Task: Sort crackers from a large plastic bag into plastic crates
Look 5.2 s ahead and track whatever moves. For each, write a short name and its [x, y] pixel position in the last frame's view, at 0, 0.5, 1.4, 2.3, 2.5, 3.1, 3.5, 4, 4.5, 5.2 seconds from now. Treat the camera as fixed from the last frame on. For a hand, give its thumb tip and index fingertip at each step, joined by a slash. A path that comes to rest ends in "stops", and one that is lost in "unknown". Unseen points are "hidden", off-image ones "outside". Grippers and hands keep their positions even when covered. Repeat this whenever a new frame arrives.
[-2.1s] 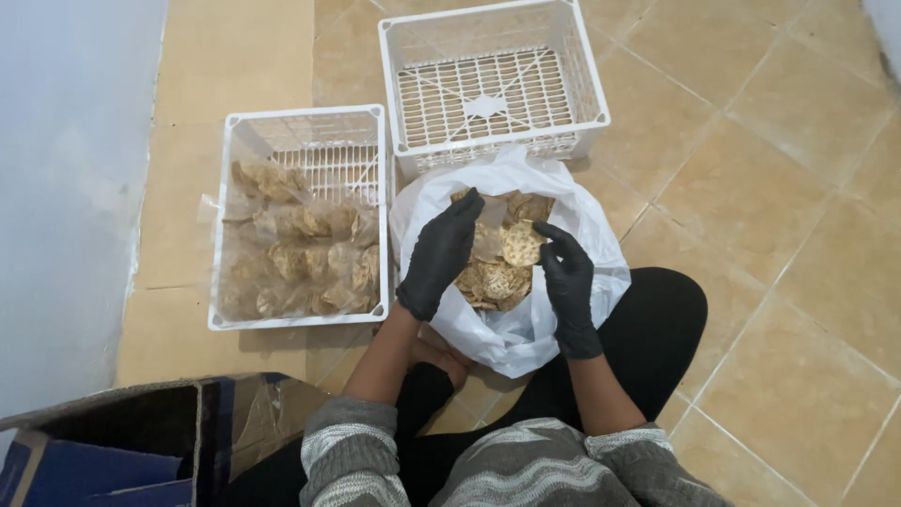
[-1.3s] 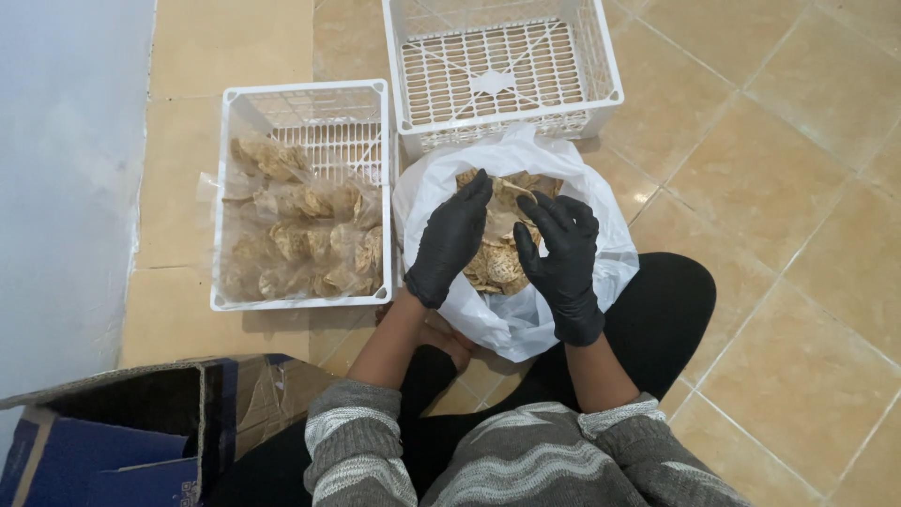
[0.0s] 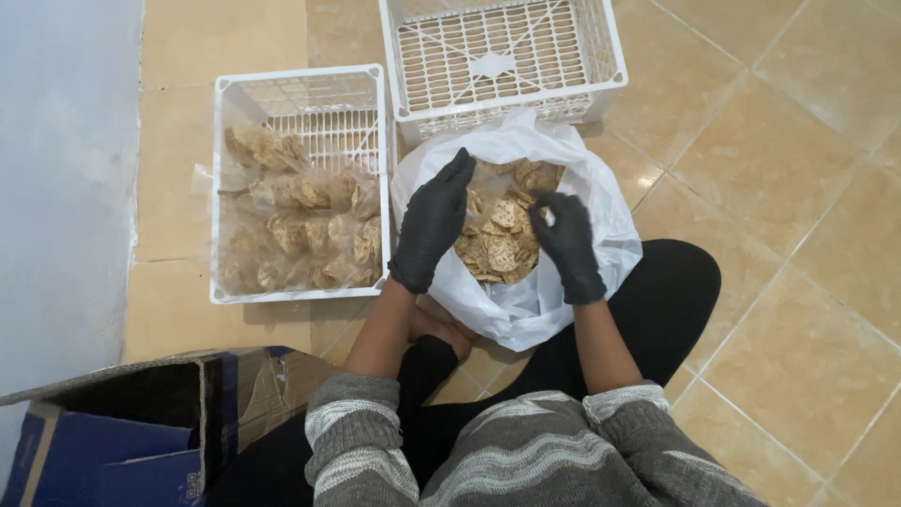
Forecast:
clear plastic pouch of crackers: [480, 194] [464, 197] [460, 199] [482, 200] [486, 196] [471, 199] [457, 202] [449, 208] [459, 199] [404, 184]
round speckled cracker: hidden hidden hidden [516, 169] [493, 183] hidden hidden hidden hidden hidden
left hand: [462, 193]/[475, 161] [443, 190]/[457, 157] [442, 192]/[456, 160] [470, 202]/[478, 183] [472, 201]/[478, 181] [502, 204]/[508, 183] [393, 170]/[448, 146] [395, 169]/[425, 142] [417, 172]/[443, 149] [353, 165]/[380, 168]
right hand: [528, 206]/[530, 194] [480, 213]/[481, 196] [441, 200]/[444, 182] [524, 186]/[537, 177] [502, 196]/[513, 189] [500, 196]/[499, 189] [492, 239]/[479, 240] [477, 245]/[472, 235] [481, 225]/[481, 227] [506, 203]/[502, 183]

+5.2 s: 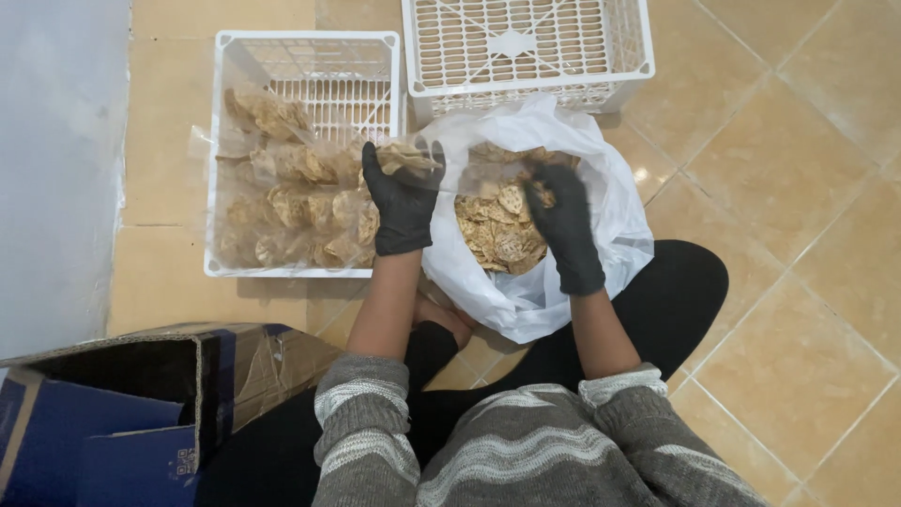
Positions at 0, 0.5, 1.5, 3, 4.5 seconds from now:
clear plastic pouch of crackers: [422, 161] [431, 161] [440, 160] [420, 159] [392, 149]
round speckled cracker: hidden hidden [542, 195] [427, 157] hidden
left hand: [371, 137]/[398, 142] [376, 138]/[400, 149] [391, 140]/[417, 138] [377, 134]/[405, 112] [347, 123]/[386, 111]
right hand: [529, 189]/[528, 168] [476, 207]/[483, 189] [550, 209]/[567, 181] [480, 213]/[472, 194] [520, 183]/[518, 173]

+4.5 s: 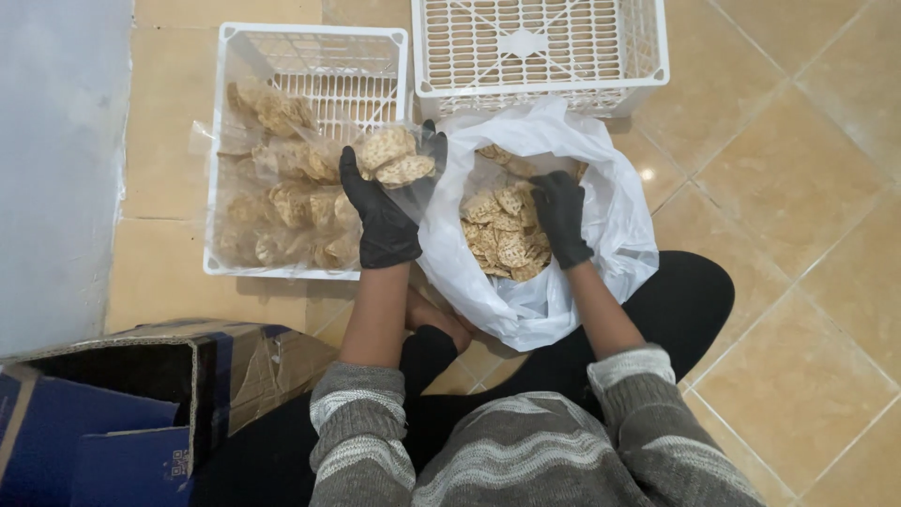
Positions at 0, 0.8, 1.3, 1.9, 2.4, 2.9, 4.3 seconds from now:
clear plastic pouch of crackers: [405, 159] [438, 171] [475, 190] [495, 189] [488, 184] [509, 183] [482, 180]
round speckled cracker: hidden [559, 248] [501, 215] hidden hidden hidden hidden
left hand: [361, 133]/[401, 119] [380, 138]/[429, 131] [439, 152]/[465, 148] [469, 160]/[483, 149] [445, 142]/[471, 134] [495, 156]/[514, 155] [405, 143]/[435, 129]
right hand: [531, 190]/[530, 180] [551, 265]/[551, 260] [522, 242]/[514, 235] [520, 223]/[520, 214] [518, 208]/[529, 188] [527, 196]/[539, 191] [597, 223]/[612, 222]

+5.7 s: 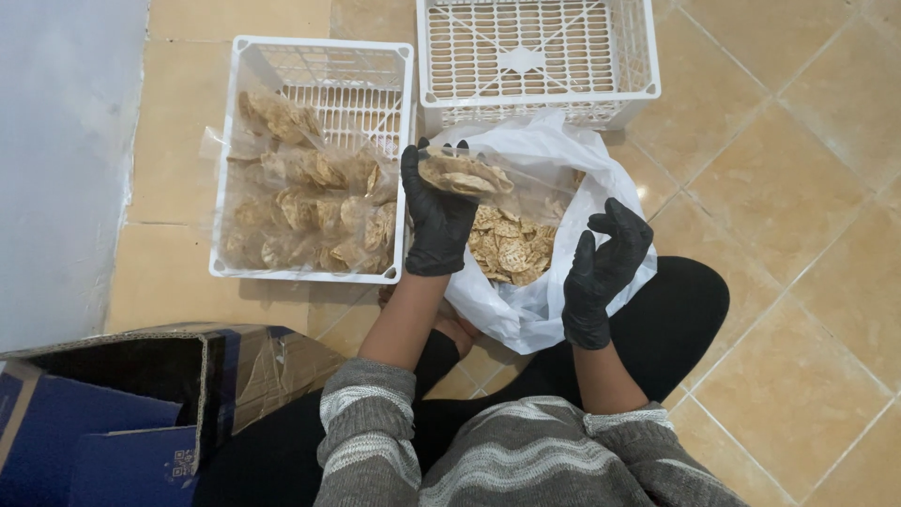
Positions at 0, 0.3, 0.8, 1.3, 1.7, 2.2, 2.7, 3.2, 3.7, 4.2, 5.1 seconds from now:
clear plastic pouch of crackers: [481, 179] [479, 180] [477, 178] [478, 171] [480, 173] [476, 185] [473, 189] [469, 189] [464, 186] [460, 185] [496, 197]
round speckled cracker: hidden hidden hidden hidden hidden hidden hidden hidden hidden [577, 256] [498, 210]
left hand: [407, 145]/[425, 137] [403, 149]/[422, 140] [392, 159]/[417, 142] [398, 156]/[424, 143] [409, 158]/[426, 144] [389, 166]/[413, 138] [387, 169]/[420, 142] [391, 163]/[435, 133] [382, 163]/[429, 132] [381, 164]/[420, 135] [462, 176]/[482, 155]
right hand: [587, 229]/[617, 209] [586, 225]/[609, 208] [484, 289]/[483, 265] [474, 294]/[471, 269] [473, 294]/[470, 268] [481, 288]/[476, 276] [486, 278]/[484, 278] [489, 263]/[481, 251] [535, 240]/[545, 222] [589, 257]/[602, 269] [517, 244]/[512, 242]

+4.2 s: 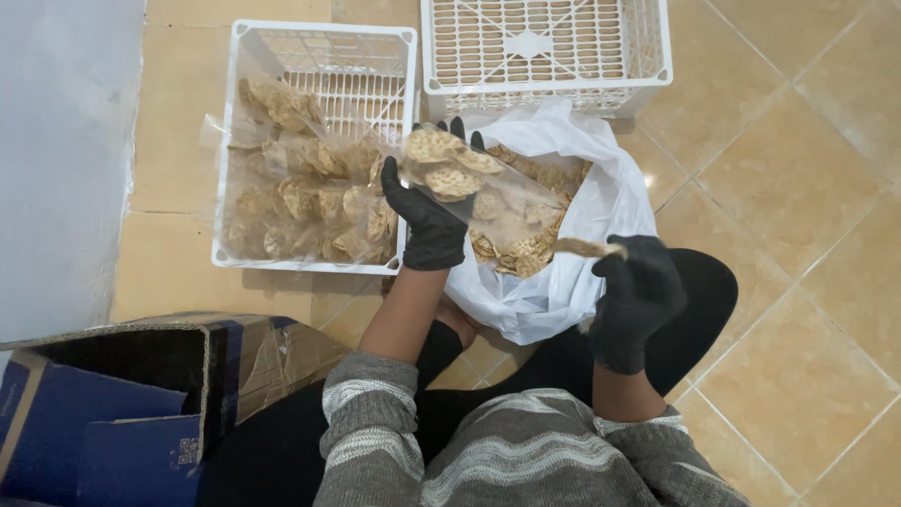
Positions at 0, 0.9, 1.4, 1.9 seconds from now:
clear plastic pouch of crackers: [465, 173] [501, 186] [490, 181] [490, 166]
round speckled cracker: [584, 248] [504, 200] [483, 184] hidden
left hand: [383, 152]/[423, 122] [466, 164]/[488, 142] [442, 151]/[480, 138] [452, 157]/[476, 158]
right hand: [597, 249]/[610, 261] [523, 235]/[518, 233] [516, 274]/[579, 206] [530, 162]/[524, 152]

